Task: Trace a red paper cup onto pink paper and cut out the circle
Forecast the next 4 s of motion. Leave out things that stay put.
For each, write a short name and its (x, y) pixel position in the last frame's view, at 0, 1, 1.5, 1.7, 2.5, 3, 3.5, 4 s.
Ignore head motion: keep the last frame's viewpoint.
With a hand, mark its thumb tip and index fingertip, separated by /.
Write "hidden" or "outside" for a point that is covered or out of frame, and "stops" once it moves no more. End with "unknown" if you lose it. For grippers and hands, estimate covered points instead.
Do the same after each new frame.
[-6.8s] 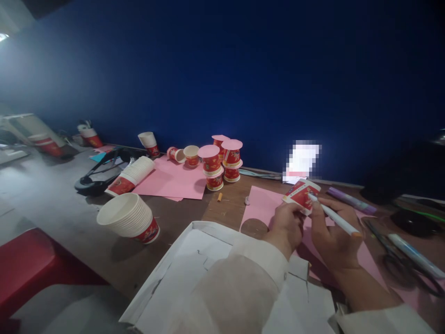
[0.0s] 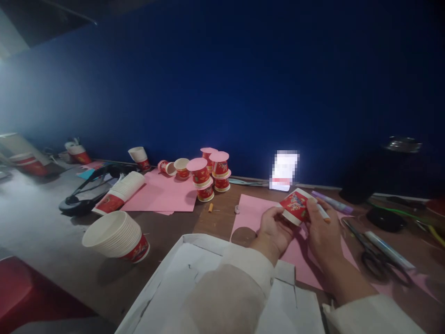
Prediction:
red paper cup: (296, 206) (299, 206) (298, 207) (300, 205) (257, 206) (254, 210) stops
white marker with orange end: hidden (320, 211) (318, 211) (320, 210) (272, 207) (269, 207) stops
left hand: (285, 208)/(288, 203) (264, 205)/(267, 202) (228, 205)/(230, 203) (232, 216)/(234, 216) (232, 198)/(238, 192) (233, 200)/(238, 191) (236, 202)/(243, 193) (247, 212)/(262, 207)

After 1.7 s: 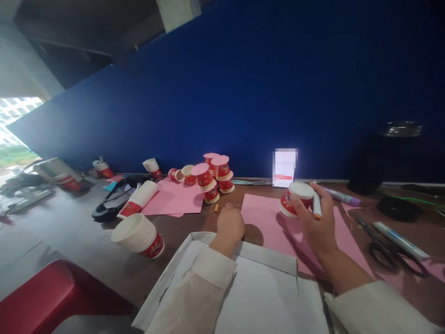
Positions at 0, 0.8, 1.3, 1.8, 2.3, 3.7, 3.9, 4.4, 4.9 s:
red paper cup: (297, 199) (257, 203) (256, 207) (255, 207) (256, 207) stops
white marker with orange end: (316, 202) (271, 203) (269, 203) (268, 204) (269, 204) (274, 228) (271, 227) (269, 228) (273, 228)
left hand: (236, 214)/(239, 215) (235, 197)/(239, 191) (235, 199)/(239, 191) (238, 200)/(244, 192) (249, 209)/(262, 203) stops
right hand: (292, 194)/(308, 182) (252, 197)/(263, 187) (249, 204)/(261, 193) (249, 206)/(260, 194) (251, 206)/(260, 195) (260, 226)/(260, 226) (258, 226)/(260, 226) (257, 227)/(260, 227) (262, 225)/(265, 228)

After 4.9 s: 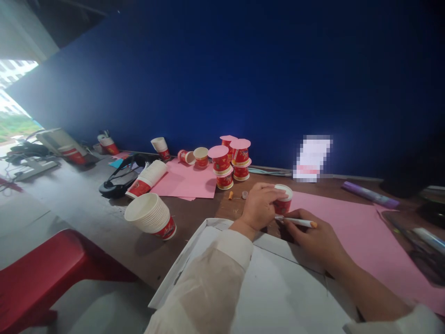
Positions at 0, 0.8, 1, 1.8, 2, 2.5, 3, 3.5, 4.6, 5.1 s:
white marker with orange end: (297, 222) (310, 214) (313, 212) (315, 201) (312, 196) (305, 186) (295, 180) (284, 176) (269, 176) (263, 178)
left hand: (271, 199)/(287, 197) (271, 201)/(287, 197) (270, 201)/(287, 197) (272, 200)/(287, 197) (273, 200)/(287, 196) (280, 203)/(289, 197) (281, 204)/(289, 198) (278, 204)/(289, 199) stops
right hand: (285, 218)/(285, 221) (298, 212)/(295, 218) (301, 210)/(299, 219) (302, 202)/(301, 212) (300, 198)/(301, 209) (294, 191)/(296, 200) (289, 188)/(291, 197) (275, 183)/(282, 192) (263, 183)/(271, 187) (261, 185)/(270, 188)

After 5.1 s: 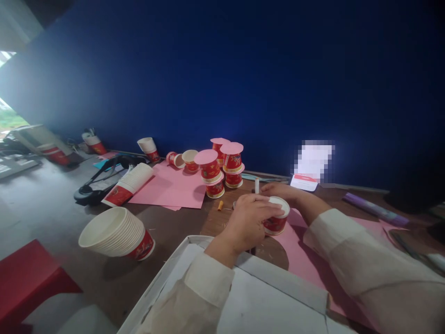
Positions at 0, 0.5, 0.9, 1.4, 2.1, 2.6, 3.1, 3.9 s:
white marker with orange end: (257, 187) (252, 189) (260, 184) (330, 218) (274, 239) (280, 244) (324, 235) (316, 234)
left hand: (269, 221)/(285, 216) (270, 219)/(284, 215) (266, 218)/(284, 214) (262, 215)/(284, 214) (261, 216)/(282, 213) (263, 215)/(283, 212) (266, 215)/(285, 212) (287, 227)/(269, 187)
right hand: (254, 195)/(265, 198) (249, 194)/(247, 191) (256, 196)/(258, 197) (305, 221)/(303, 220) (265, 237)/(259, 233) (271, 240)/(266, 238) (306, 227)/(297, 216) (298, 237)/(301, 217)

